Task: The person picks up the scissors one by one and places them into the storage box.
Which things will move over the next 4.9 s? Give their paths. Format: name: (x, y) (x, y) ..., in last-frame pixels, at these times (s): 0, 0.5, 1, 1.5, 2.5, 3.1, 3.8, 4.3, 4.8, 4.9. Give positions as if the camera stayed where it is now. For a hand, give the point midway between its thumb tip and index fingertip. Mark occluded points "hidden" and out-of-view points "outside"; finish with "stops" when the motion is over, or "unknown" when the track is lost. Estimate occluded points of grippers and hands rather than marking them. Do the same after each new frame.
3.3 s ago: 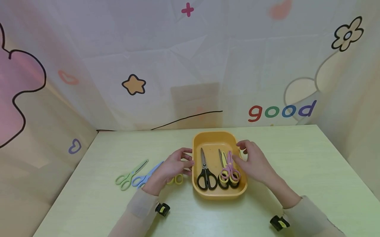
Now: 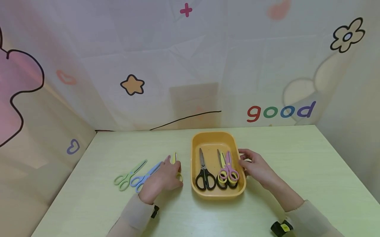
yellow scissors: (176, 169) (177, 164) (177, 158) (184, 152) (209, 162) (208, 167) stops
left hand: (185, 175) (186, 171) (186, 164) (193, 160) (214, 170) (213, 174) (216, 173) (214, 165) (203, 158) (201, 157)

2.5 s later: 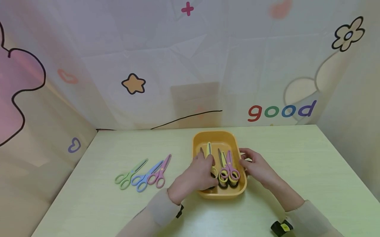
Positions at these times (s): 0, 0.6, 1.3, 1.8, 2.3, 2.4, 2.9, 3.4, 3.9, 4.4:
left hand: (215, 170) (214, 173) (216, 173) (215, 164) (204, 157) (202, 156) (185, 153) (169, 169) (169, 171) (175, 174)

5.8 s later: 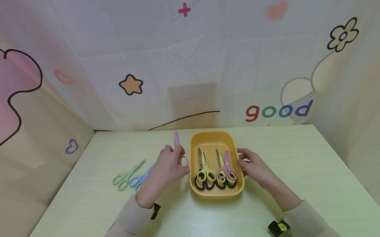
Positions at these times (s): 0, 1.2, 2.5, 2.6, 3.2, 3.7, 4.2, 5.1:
pink scissors: (178, 150) (208, 154) (205, 167) stops
left hand: (186, 158) (215, 165) (212, 171) (213, 171) (214, 166) (206, 161) (190, 157) (159, 169)

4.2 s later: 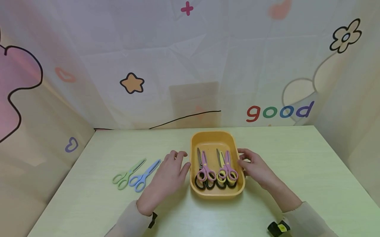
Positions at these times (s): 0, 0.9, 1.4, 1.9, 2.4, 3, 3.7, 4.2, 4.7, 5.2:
blue scissors: (144, 176) (146, 175) (150, 173) (155, 170) (158, 170) (159, 170) (161, 171) (166, 161) (175, 154) (191, 152)
left hand: (190, 157) (160, 168) (165, 166) (170, 165) (172, 168) (165, 175) (168, 179) (175, 168) (183, 161) (199, 160)

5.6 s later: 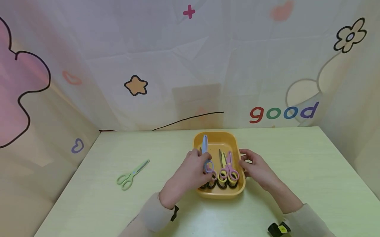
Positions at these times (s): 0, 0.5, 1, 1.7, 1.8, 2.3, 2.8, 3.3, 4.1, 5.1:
blue scissors: (205, 155) (209, 164) (208, 166) (205, 166) stops
green scissors: (132, 175) (132, 175) (132, 175) (132, 175) (132, 175) (132, 175) (132, 175) (132, 175) (132, 175) (141, 173)
left hand: (212, 164) (214, 169) (213, 170) (212, 170) (212, 170) (211, 164) (199, 159) (179, 159) (158, 168) (162, 170)

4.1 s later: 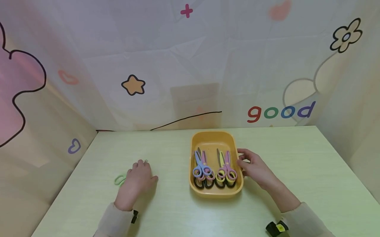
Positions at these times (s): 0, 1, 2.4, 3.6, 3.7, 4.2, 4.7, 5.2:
green scissors: (130, 175) (138, 174) (158, 172) (172, 161) (173, 160) (180, 157) (192, 154) (202, 154)
left hand: (156, 169) (160, 171) (166, 177) (179, 166) (180, 165) (188, 163) (199, 162) (210, 163)

